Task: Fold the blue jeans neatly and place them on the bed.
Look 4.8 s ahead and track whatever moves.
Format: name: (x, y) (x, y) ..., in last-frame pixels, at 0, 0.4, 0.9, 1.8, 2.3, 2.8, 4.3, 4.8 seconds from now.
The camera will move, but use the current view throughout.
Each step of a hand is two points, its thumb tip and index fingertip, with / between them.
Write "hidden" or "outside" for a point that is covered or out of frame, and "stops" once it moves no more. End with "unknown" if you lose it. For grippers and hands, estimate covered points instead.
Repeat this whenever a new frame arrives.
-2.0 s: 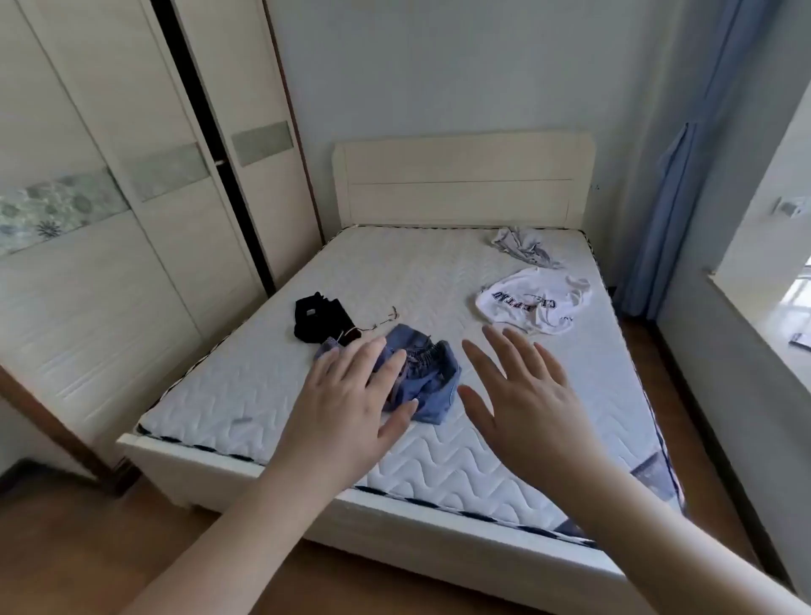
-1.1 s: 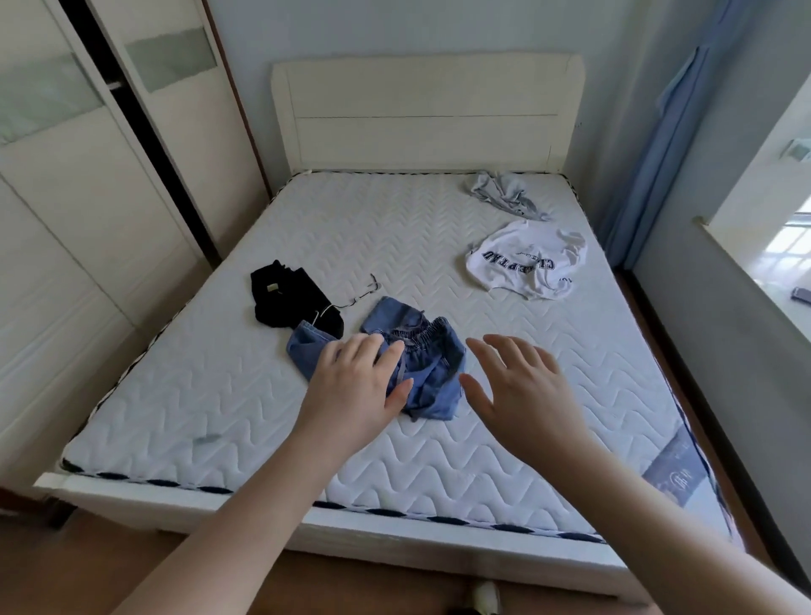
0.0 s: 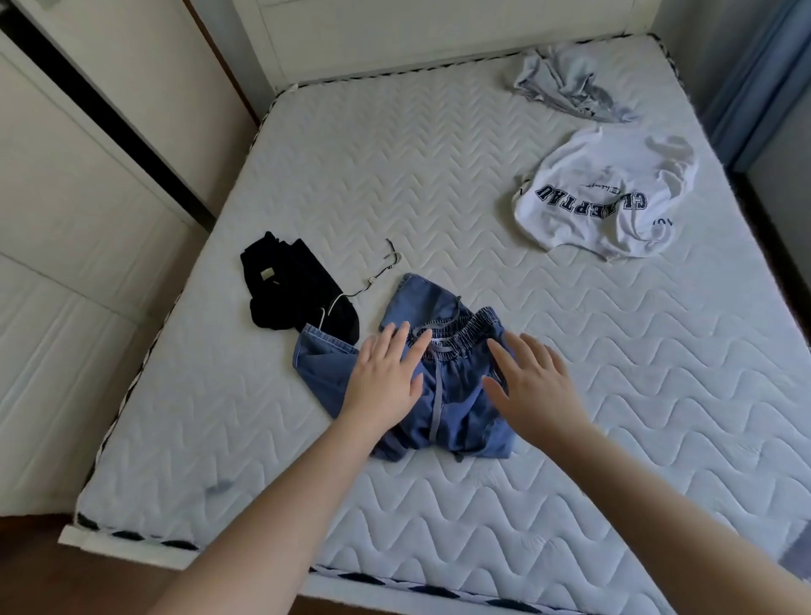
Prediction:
blue jeans: (437, 387) (437, 387) (431, 390) (444, 391) (469, 371) (468, 414) (440, 378) (455, 374)
left hand: (417, 371)/(421, 327) (419, 346)/(424, 319) (414, 343)/(408, 323) (404, 357)/(404, 347) (408, 311)/(411, 301) (464, 323)/(474, 314) (393, 288)/(400, 284) (374, 270)/(377, 268)
right hand: (485, 374)/(494, 334) (469, 329)/(478, 306) (468, 331)/(469, 307) (528, 352)/(533, 351) (591, 333)/(573, 316) (517, 309)/(503, 328) (550, 359)/(563, 346) (600, 341)/(578, 315)

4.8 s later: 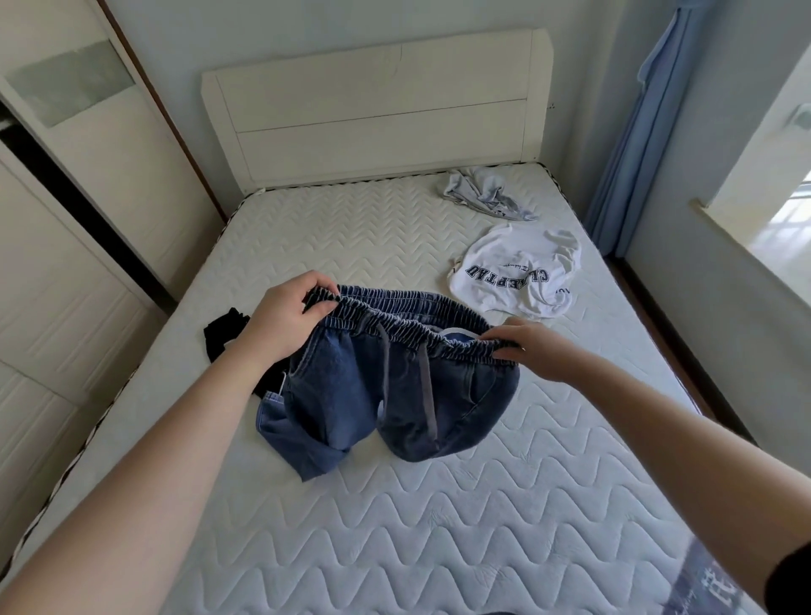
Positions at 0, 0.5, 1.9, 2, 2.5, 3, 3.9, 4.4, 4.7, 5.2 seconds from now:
blue jeans: (395, 378) (399, 361) (420, 131) (417, 130) (409, 173) (407, 209) (402, 207) (407, 202) (403, 197) (385, 198)
left hand: (336, 302)/(338, 298) (329, 265)/(329, 259) outside outside outside outside/(270, 8) outside/(250, 35) outside/(301, 44) outside/(329, 61) outside/(304, 66)
right hand: (494, 352)/(480, 337) (520, 334)/(526, 338) outside outside outside outside/(547, 7) (566, 29)/(551, 44) (524, 42)/(486, 81) outside/(440, 9) outside/(431, 32)

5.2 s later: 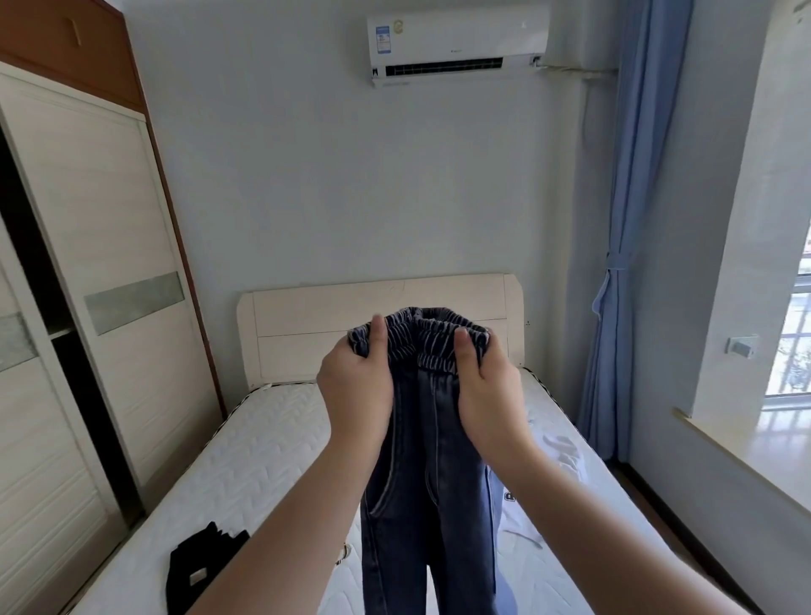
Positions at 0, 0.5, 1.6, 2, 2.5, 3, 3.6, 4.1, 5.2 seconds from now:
blue jeans: (427, 469) (444, 483) (410, 526) (427, 527) (434, 538) (462, 531) (472, 572) (470, 597) (629, 497)
left hand: (374, 314)/(370, 367) (435, 333)/(429, 355) (419, 423)/(430, 386) (405, 425)/(409, 401) (399, 408)/(404, 396) (433, 449)/(440, 353) (484, 441)/(478, 417) (498, 457)/(490, 425) (470, 468)/(448, 431)
right hand: (463, 328)/(460, 354) (465, 363)/(433, 338) (502, 424)/(484, 415) (495, 395)/(492, 396) (489, 434)/(495, 412) (479, 412)/(501, 384) (529, 490)/(520, 465) (587, 585)/(538, 593) (795, 424)/(792, 405)

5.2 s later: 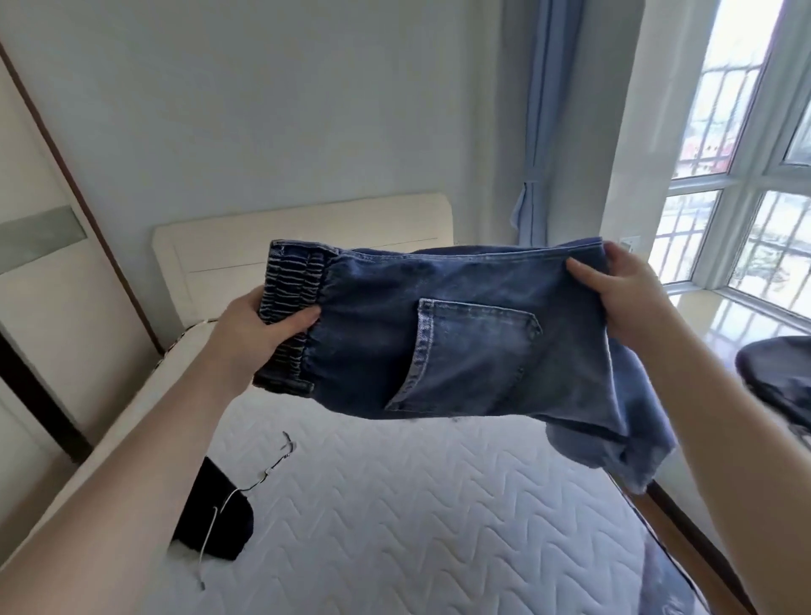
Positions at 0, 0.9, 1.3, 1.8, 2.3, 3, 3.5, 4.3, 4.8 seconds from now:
blue jeans: (475, 342) (405, 608) outside outside outside outside outside outside outside
left hand: (318, 310)/(308, 291) outside outside outside outside outside outside outside outside
right hand: (566, 263)/(566, 250) (437, 528)/(441, 494) (358, 556)/(354, 540) (271, 574)/(278, 566) (241, 565)/(244, 568) outside outside/(323, 613) outside outside

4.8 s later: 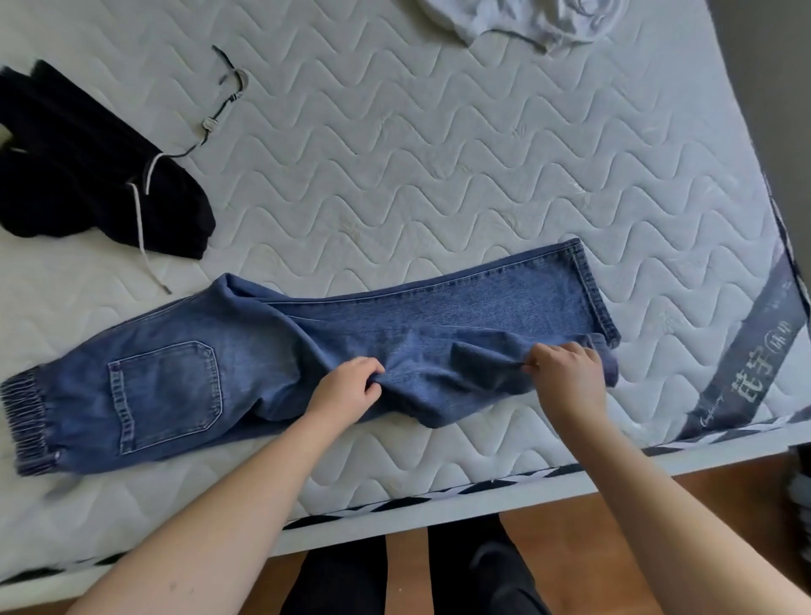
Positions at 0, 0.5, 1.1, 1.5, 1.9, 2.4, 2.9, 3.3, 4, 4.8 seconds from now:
blue jeans: (317, 355) (300, 357) (278, 367) (290, 360) (290, 360) (424, 346) (452, 334) (433, 316) (449, 328) (414, 333)
left hand: (374, 381)/(381, 371) (201, 369)/(210, 362) (102, 420)/(109, 396) (147, 391)/(162, 367) (349, 334)/(363, 317) (491, 289)/(484, 260) (534, 268)/(526, 264) (527, 231)/(528, 234) (576, 241)/(572, 227) (494, 232)/(498, 230)
right hand: (536, 372)/(541, 375) (307, 350)/(317, 336) (281, 374)/(281, 374) (276, 356)/(262, 343) (459, 358)/(456, 342) (601, 359)/(620, 328) (607, 338)/(619, 341) (622, 323)/(628, 332) (599, 340)/(601, 337) (582, 315)/(585, 327)

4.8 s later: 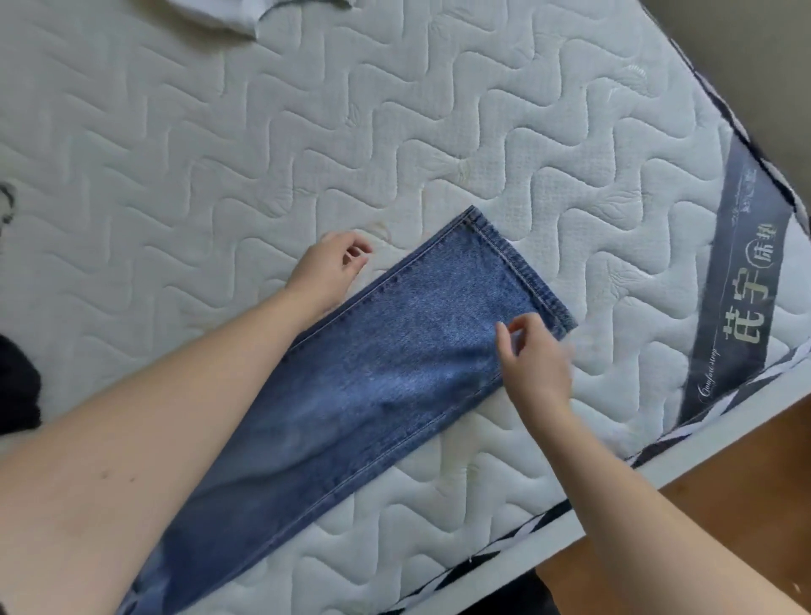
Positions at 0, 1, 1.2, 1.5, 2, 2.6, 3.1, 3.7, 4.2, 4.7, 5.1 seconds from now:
blue jeans: (304, 425) (190, 508) (192, 507) (193, 500) (197, 498) (194, 501) (188, 493) (197, 492) (196, 482) (208, 465) (232, 452)
left hand: (360, 257)/(367, 252) (111, 434)/(112, 430) (100, 420)/(105, 423) (108, 412)/(113, 413) (148, 427)/(142, 422) (136, 408)/(142, 402) (127, 420)/(129, 419) (114, 435)/(108, 439) (93, 418)/(79, 438) (118, 412)/(121, 401) (230, 372)/(230, 368)
right hand: (499, 323)/(509, 336) (218, 429)/(188, 421) (206, 437)/(188, 428) (164, 424)/(176, 413) (190, 436)/(200, 412) (172, 417)/(189, 410) (169, 394)/(185, 385) (185, 403)/(201, 392) (210, 386)/(222, 373) (243, 338)/(252, 331) (315, 335)/(312, 326)

